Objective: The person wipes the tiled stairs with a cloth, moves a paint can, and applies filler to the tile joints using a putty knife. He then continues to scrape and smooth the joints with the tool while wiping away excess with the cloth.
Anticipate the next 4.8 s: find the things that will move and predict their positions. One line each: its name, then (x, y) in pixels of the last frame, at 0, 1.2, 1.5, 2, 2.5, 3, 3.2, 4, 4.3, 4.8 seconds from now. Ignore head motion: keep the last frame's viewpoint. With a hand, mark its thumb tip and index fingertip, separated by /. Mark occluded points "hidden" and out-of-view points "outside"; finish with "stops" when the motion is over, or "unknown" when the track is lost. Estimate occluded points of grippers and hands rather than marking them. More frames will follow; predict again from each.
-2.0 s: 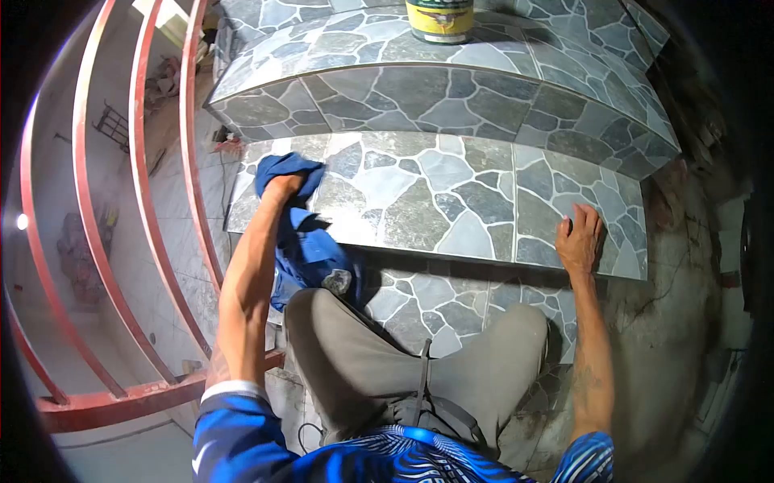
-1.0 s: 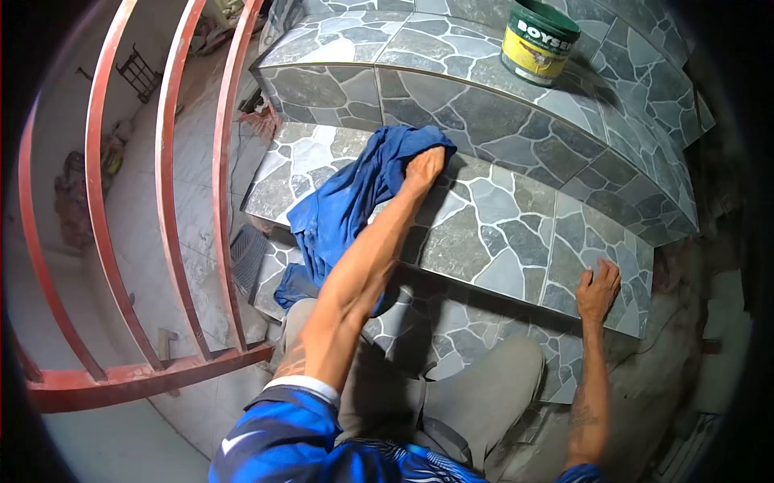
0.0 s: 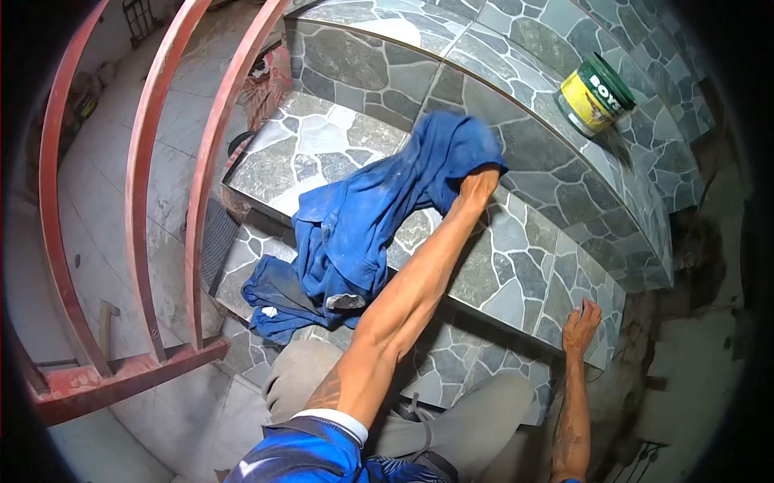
blue cloth: (357, 223) (344, 196) (408, 221) (383, 203) (349, 205) (363, 182) (355, 186) (339, 184) (357, 214) (355, 220)
left hand: (493, 151)/(487, 133) (439, 84)/(432, 76) (548, 140)/(542, 123) (512, 149)/(510, 124) (438, 105)/(423, 95) (460, 102)/(452, 82) (450, 107)/(444, 87) (419, 106)/(412, 94) (490, 172)/(486, 152) (479, 134)/(468, 118)

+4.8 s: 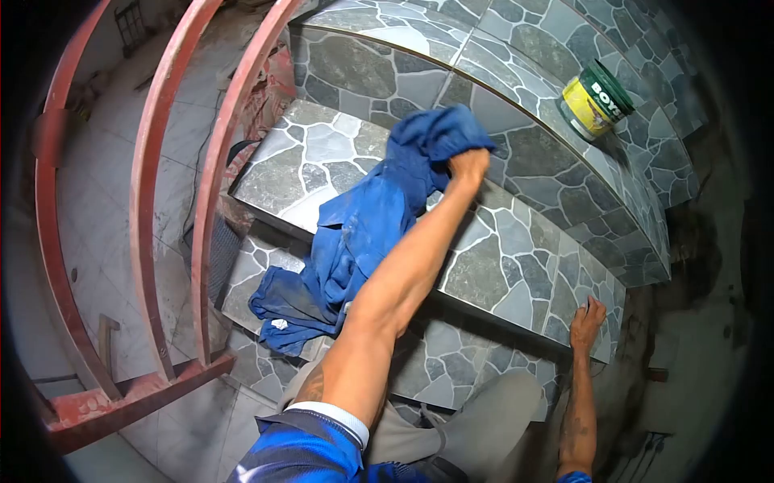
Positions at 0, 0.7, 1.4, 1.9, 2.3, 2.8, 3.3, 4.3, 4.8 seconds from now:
blue cloth: (363, 229) (365, 223) (362, 221) (369, 218) (373, 240) (382, 248) (374, 241) (370, 234) (378, 223)
left hand: (484, 141)/(472, 125) (479, 156)/(474, 160) (468, 155)/(461, 164) (483, 161)/(478, 165) (478, 191)/(473, 180) (481, 162)/(475, 162) (459, 136)/(455, 138) (461, 136)/(452, 141) (467, 143)/(461, 144)
right hand: (581, 308)/(590, 298) (583, 306)/(591, 296) (582, 306)/(592, 298) (581, 236)/(583, 217) (488, 73)/(479, 59) (485, 80)/(478, 62) (484, 79)/(476, 62) (328, 37)/(336, 21) (328, 39)/(335, 21)

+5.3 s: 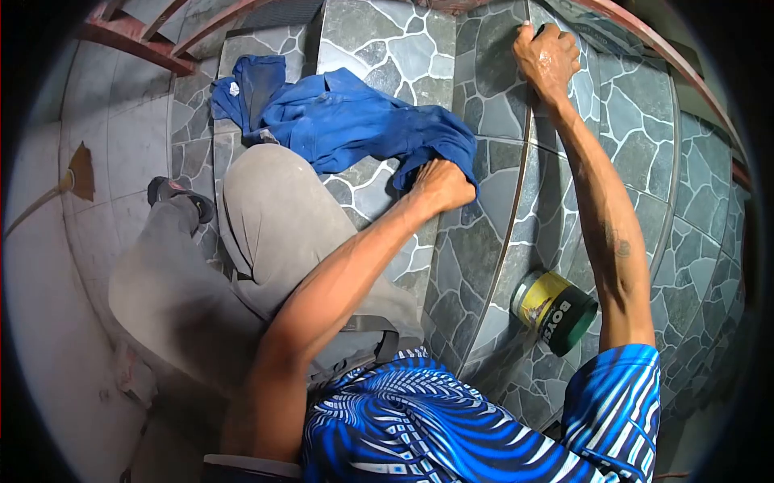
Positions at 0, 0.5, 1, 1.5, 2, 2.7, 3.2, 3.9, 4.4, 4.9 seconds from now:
blue cloth: (345, 123) (339, 124) (340, 123) (345, 122) (355, 124) (351, 127) (344, 121) (347, 147) (341, 145) (346, 133)
left hand: (459, 183)/(455, 177) (455, 183)/(451, 176) (457, 183)/(452, 177) (464, 188)/(457, 188) (481, 198)/(477, 196) (471, 164)/(474, 147) (465, 171)/(471, 151) (458, 232)/(461, 216) (435, 234)/(430, 227) (438, 198)/(430, 190)

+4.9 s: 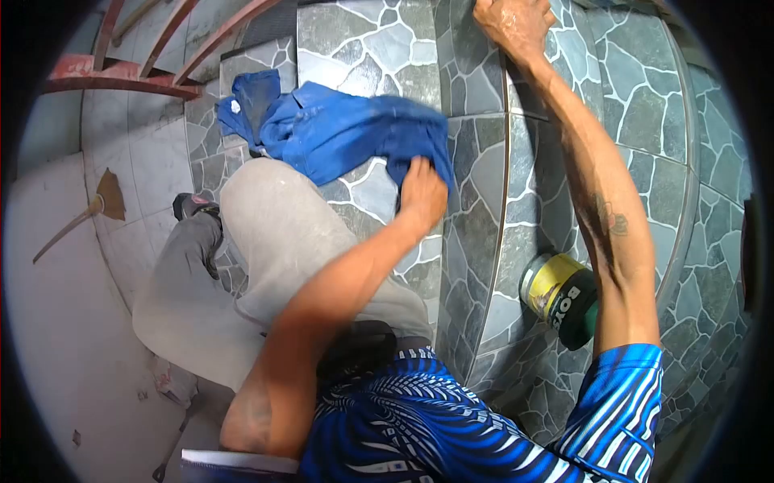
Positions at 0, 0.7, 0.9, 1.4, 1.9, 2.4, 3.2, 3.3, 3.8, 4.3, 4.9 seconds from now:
left hand: (438, 185)/(431, 178) (434, 162)/(426, 158) (434, 182)/(425, 174) (428, 189)/(418, 173) (435, 169)/(420, 159) (426, 168)/(411, 154) (426, 159)/(421, 147) (432, 156)/(425, 145) (430, 162)/(425, 149) (440, 147)/(431, 134) (437, 146)/(428, 134)

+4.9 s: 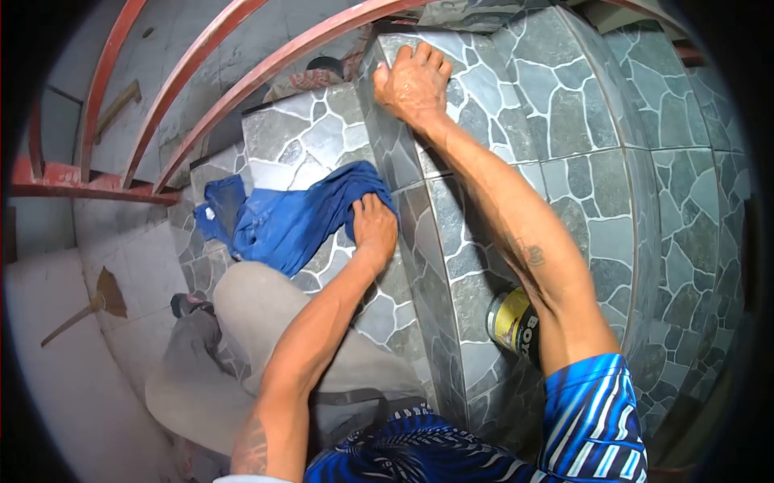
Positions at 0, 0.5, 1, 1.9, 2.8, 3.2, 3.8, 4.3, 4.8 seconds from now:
blue cloth: (295, 221) (294, 222) (294, 222) (293, 223) (290, 226) (254, 235) (303, 225) (285, 230) (263, 230)
left hand: (386, 221)/(376, 212) (383, 234)/(376, 221) (390, 223)/(380, 210) (376, 216)/(371, 208) (364, 275)/(369, 259) (347, 248)/(351, 238) (349, 243)/(351, 244) (354, 226)/(370, 230) (305, 187)/(315, 169)
right hand: (379, 68)/(407, 55) (380, 67)/(406, 53) (383, 67)/(410, 54) (383, 73)/(406, 57) (383, 69)/(404, 59) (287, 278)/(296, 266) (590, 417)/(600, 410) (599, 417)/(601, 422) (603, 433)/(613, 424)

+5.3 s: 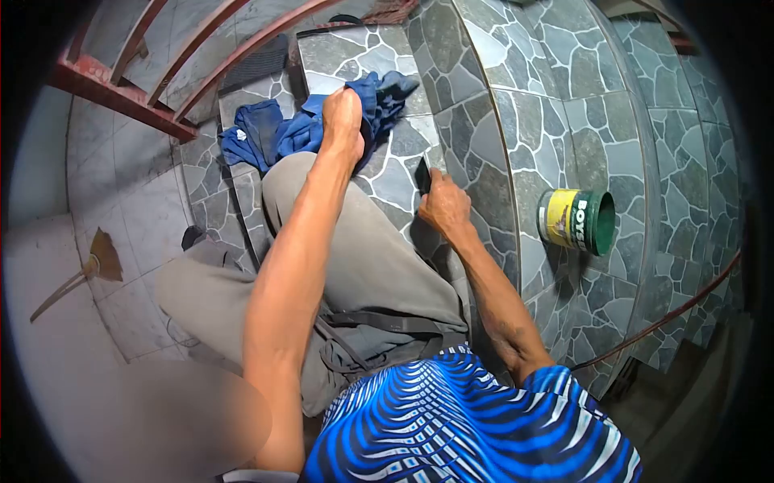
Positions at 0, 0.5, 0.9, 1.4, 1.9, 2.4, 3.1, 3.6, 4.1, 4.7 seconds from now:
putty knife: (423, 176) (430, 146) (433, 156) (442, 166) (443, 162) (441, 154) (437, 152) (417, 144) (404, 138) (415, 125)
left hand: (362, 90)/(372, 78) (359, 92)/(368, 83) (363, 90)/(370, 85) (365, 91)/(378, 81) (364, 91)/(374, 86) (369, 89)/(382, 85) (372, 93)/(384, 92) (371, 93)/(385, 91) (365, 91)/(379, 86) (361, 92)/(373, 85)
right hand: (428, 194)/(435, 171) (429, 166)/(436, 154) (433, 170)/(442, 153) (444, 156)/(453, 146) (445, 151)/(454, 143) (442, 149)/(450, 138) (438, 158)/(444, 147) (426, 151)/(430, 146) (416, 145)/(421, 139) (422, 132)/(426, 126)

